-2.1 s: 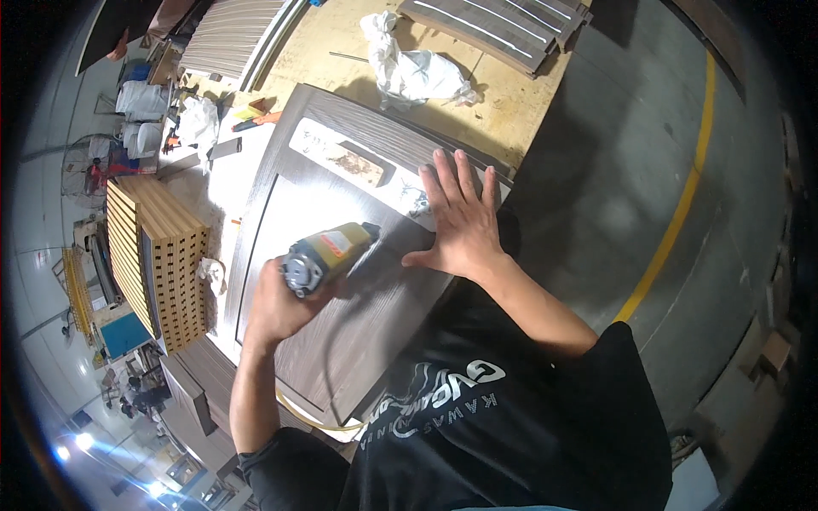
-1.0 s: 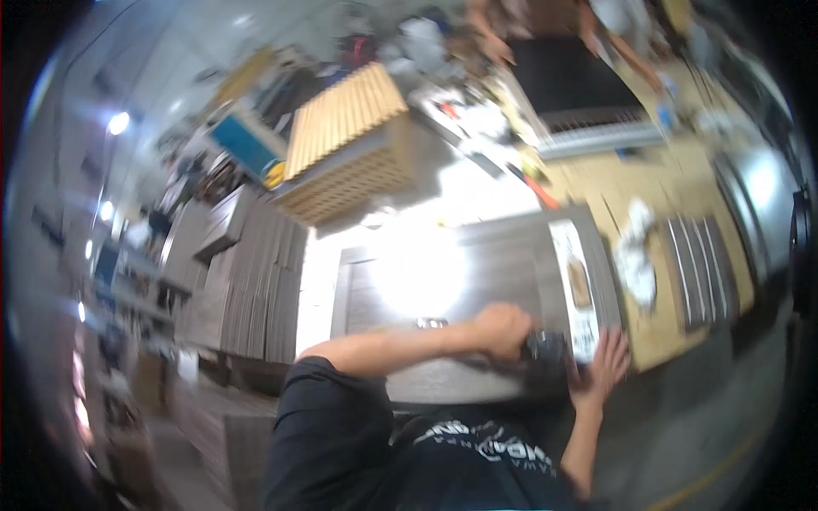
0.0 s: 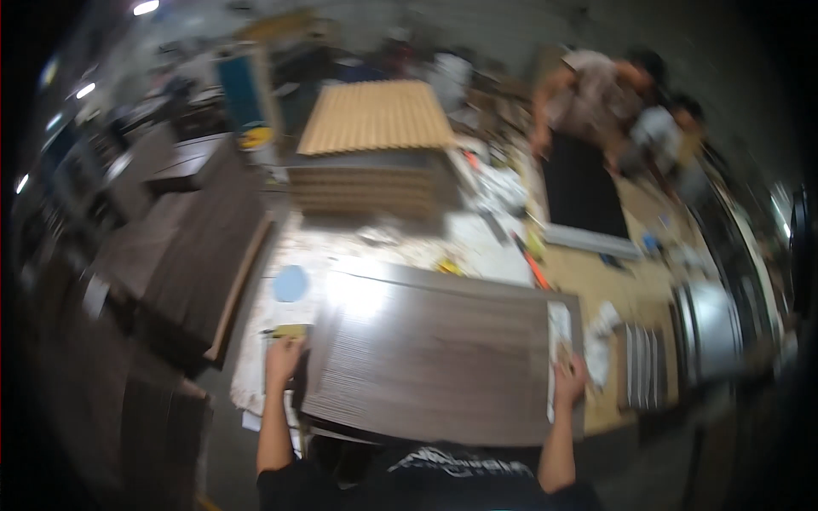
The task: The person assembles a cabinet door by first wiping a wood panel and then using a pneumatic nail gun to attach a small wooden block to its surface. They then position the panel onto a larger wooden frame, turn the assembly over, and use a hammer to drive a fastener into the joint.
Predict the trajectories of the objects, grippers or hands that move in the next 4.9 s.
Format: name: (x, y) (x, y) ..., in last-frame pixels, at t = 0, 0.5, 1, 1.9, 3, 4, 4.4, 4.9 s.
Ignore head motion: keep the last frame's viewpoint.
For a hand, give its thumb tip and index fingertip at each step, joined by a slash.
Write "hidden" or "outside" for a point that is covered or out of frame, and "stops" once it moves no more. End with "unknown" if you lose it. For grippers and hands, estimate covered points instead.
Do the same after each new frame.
yellow pneumatic nail gun: (286, 340) (283, 357) stops
white spacer jig with wooden handle: (561, 355) (585, 420) (612, 409) (731, 389) (505, 388) (229, 365) (313, 256) (316, 288)
grey-brown cabinet door: (435, 358) (450, 360) (479, 372) (715, 329) (724, 331) stops
grey-brown cabinet door: hidden hidden hidden (577, 332) (577, 332) (454, 384) (497, 319) (467, 320)
left hand: (302, 342)/(294, 339) (311, 366)/(296, 353) (302, 394)/(291, 384) (672, 323)/(664, 316) (499, 413)/(490, 390) (226, 373)/(227, 342) (318, 280)/(323, 267) (332, 288)/(311, 283)
right hand: (555, 364)/(570, 356) (589, 413)/(584, 416) (615, 413)/(604, 407) (730, 396)/(728, 386) (529, 419)/(531, 385) (623, 429)/(613, 402) (661, 324)/(696, 313) (598, 355)/(614, 350)

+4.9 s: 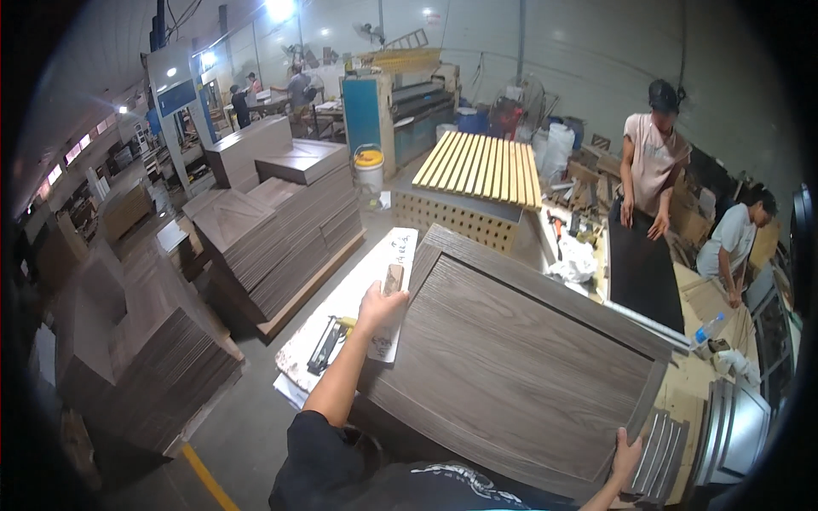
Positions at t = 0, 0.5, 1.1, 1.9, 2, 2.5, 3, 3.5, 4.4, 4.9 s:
white spacer jig with wooden handle: (392, 291) (496, 419) (549, 438) (563, 427) (561, 428) (567, 429) (571, 430) (579, 435) (572, 430) (573, 429)
grey-brown cabinet door: (511, 364) (466, 399) (489, 404) (472, 400) stops
grey-brown wooden strip: (648, 454) (648, 454) (648, 454) (648, 454) (648, 454) (634, 451) (635, 450) (587, 384) (547, 424) (549, 422)
left hand: (406, 296)/(390, 287) (495, 426)/(498, 397) (556, 444)/(563, 412) (572, 419)/(565, 394) (571, 419)/(564, 394) (579, 428)/(577, 404) (583, 422)/(575, 399) (592, 430)/(583, 405) (546, 447)/(536, 421) (546, 446)/(540, 421)
right hand: (619, 431)/(637, 431) (578, 454)/(600, 437) (574, 449)/(593, 434) (608, 477)/(627, 477) (614, 486)/(634, 489) (613, 491)/(630, 490) (628, 486)/(629, 487) (579, 467)/(577, 451) (561, 431)/(577, 406) (563, 431)/(578, 407)

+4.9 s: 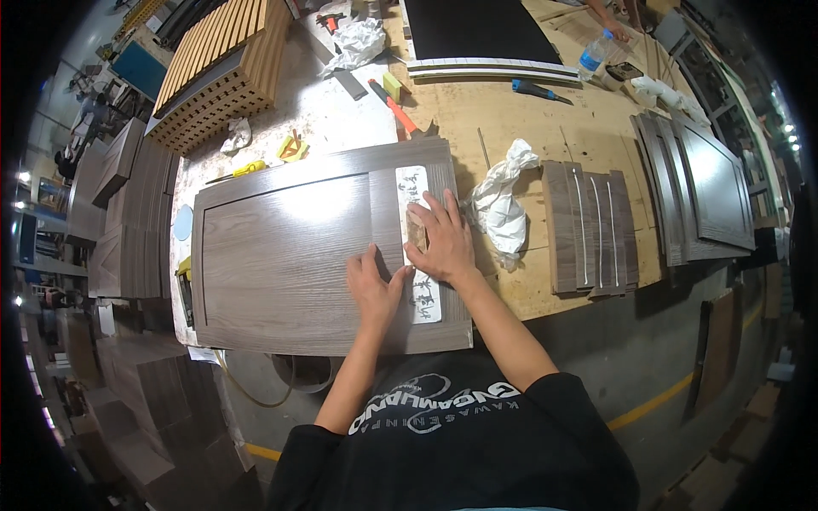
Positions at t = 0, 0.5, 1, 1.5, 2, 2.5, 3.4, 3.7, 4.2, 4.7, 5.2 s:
grey-brown wooden strip: (387, 243) (386, 243) (400, 247) (385, 239) (385, 247) (386, 249) (387, 255) (389, 260) (390, 255) stops
left hand: (405, 271)/(372, 247) (401, 260)/(381, 247) (402, 197)/(389, 177) (396, 250)/(381, 223) (394, 330)/(374, 279) (395, 331)/(372, 277) (400, 311)/(383, 304) (403, 313)/(383, 308) (391, 327)/(374, 322) (394, 325)/(351, 271) (402, 319)/(357, 265)
right hand: (410, 245)/(415, 207) (417, 244)/(421, 206) (430, 242)/(426, 205) (420, 261)/(427, 214) unknown

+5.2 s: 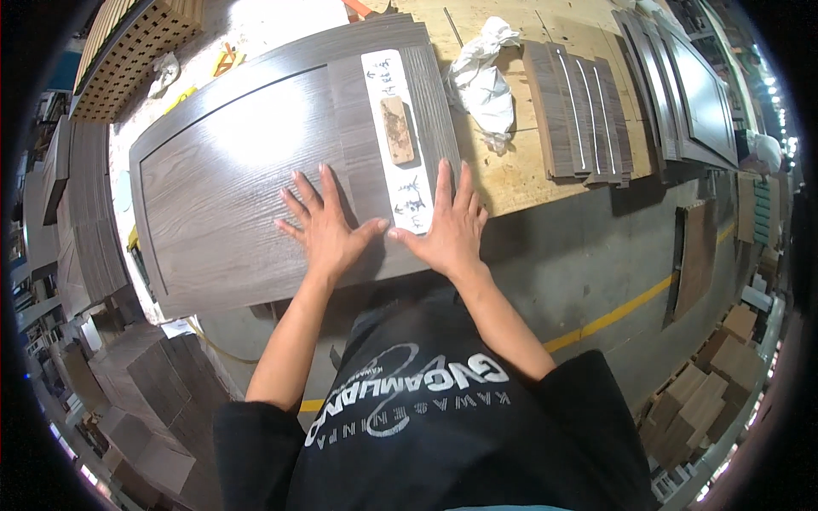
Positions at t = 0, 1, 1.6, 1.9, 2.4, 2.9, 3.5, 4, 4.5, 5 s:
yellow pneumatic nail gun: (135, 253) (135, 253) (135, 253) (135, 253) (135, 253) (156, 242) (100, 258) (246, 80) (300, 69) (303, 68)
white spacer jig with wooden handle: (397, 135) (396, 139) (402, 147) (401, 151) (411, 135) (432, 128) (402, 114) (396, 113) stops
left hand: (383, 225)/(320, 171) (360, 118)/(327, 94) (364, 124)/(332, 96) (364, 127)/(331, 99) (356, 106)/(323, 83) (162, 259)/(150, 257) (97, 266)/(92, 258) (246, 98)/(243, 71) (311, 71)/(301, 69) (311, 71)/(300, 65)
right hand: (400, 235)/(449, 164) (380, 121)/(426, 69) (345, 84)/(357, 42) (346, 81)/(356, 45) (362, 77)/(374, 29) (393, 110)/(425, 64) (351, 129)/(402, 71) (346, 140)/(408, 83) (340, 142)/(402, 86) (339, 141)/(400, 85)

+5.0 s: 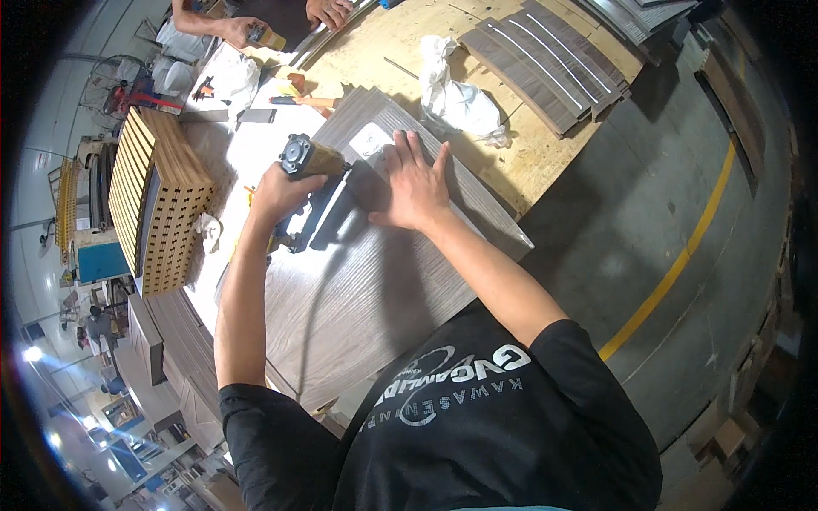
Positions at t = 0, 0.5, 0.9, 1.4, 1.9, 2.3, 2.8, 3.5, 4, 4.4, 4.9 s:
yellow pneumatic nail gun: (313, 179) (380, 268) (394, 275) (404, 307) (246, 391) (276, 395) stops
white spacer jig with wooden handle: (403, 174) (416, 189) (414, 188) (417, 186) (429, 162) (434, 162) (455, 137) (546, 210) (687, 59) (714, 14) (618, 91)
grey-brown cabinet door: (368, 255) (368, 255) (368, 255) (368, 255) (368, 255) (354, 247) (361, 230) (374, 225) (522, 21) outside outside
grey-brown wooden strip: (387, 220) (387, 220) (387, 220) (387, 220) (387, 220) (381, 216) (397, 217) (417, 179) outside hidden hidden
left hand: (320, 179)/(309, 177) (382, 292)/(373, 268) (404, 298)/(389, 273) (395, 330)/(385, 296) (256, 386)/(251, 390) (290, 340)/(269, 346) (273, 346)/(267, 346) (293, 288)/(295, 277) (378, 134)/(375, 127) outside (508, 162)/(492, 149)
right hand: (376, 216)/(392, 146) (427, 212)/(424, 174) (435, 200)/(428, 184) (447, 199)/(438, 179) (445, 161)/(459, 141) (447, 170)/(459, 152) (464, 172)/(488, 157) (553, 206)/(540, 207) (685, 77)/(669, 61) (712, 19)/(700, 12) (628, 110)/(612, 93)

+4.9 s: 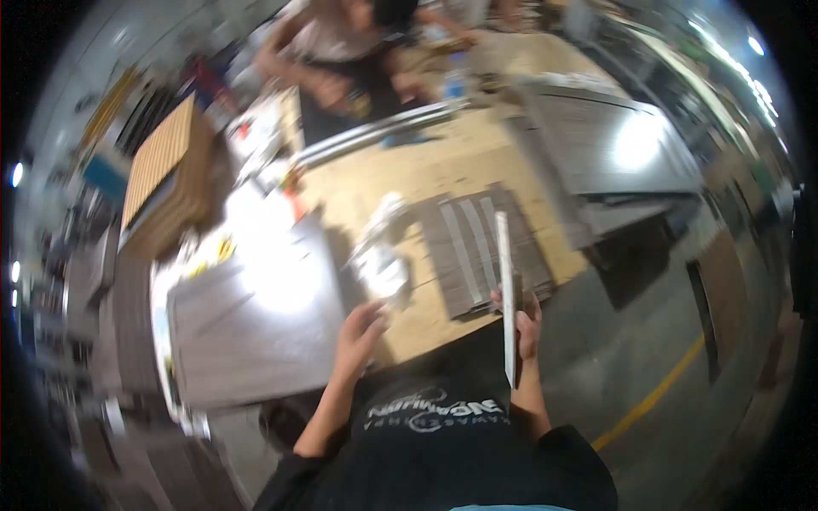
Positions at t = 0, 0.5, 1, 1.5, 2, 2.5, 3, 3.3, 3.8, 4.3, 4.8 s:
white spacer jig with wooden handle: (509, 296) (347, 319) (509, 303) (357, 394) (303, 297) (317, 295) stops
grey-brown cabinet door: (256, 319) (241, 333) (192, 352) (237, 282) (267, 323) stops
grey-brown wooden strip: (454, 255) (454, 255) (454, 255) (454, 255) (454, 255) (454, 255) (468, 249) (468, 249) (470, 247) (284, 262) (270, 308)
left hand: (386, 322)/(384, 307) (260, 396)/(251, 377) (183, 398)/(165, 385) (144, 235)/(139, 241) (277, 364)/(264, 340) (295, 397)/(279, 373) (275, 352)/(265, 367) (269, 354)/(261, 369) (270, 357)/(265, 367) (293, 317)/(287, 292) (288, 338)/(271, 324)
right hand: (519, 313)/(513, 294) (377, 319)/(374, 289) (529, 321)/(524, 272) (388, 367)/(406, 344) (311, 298)/(325, 268) (323, 294)/(338, 264) (468, 301)/(495, 294) (470, 301)/(502, 294) (480, 294)/(503, 288) (350, 323)/(342, 320) (315, 317)/(320, 286)

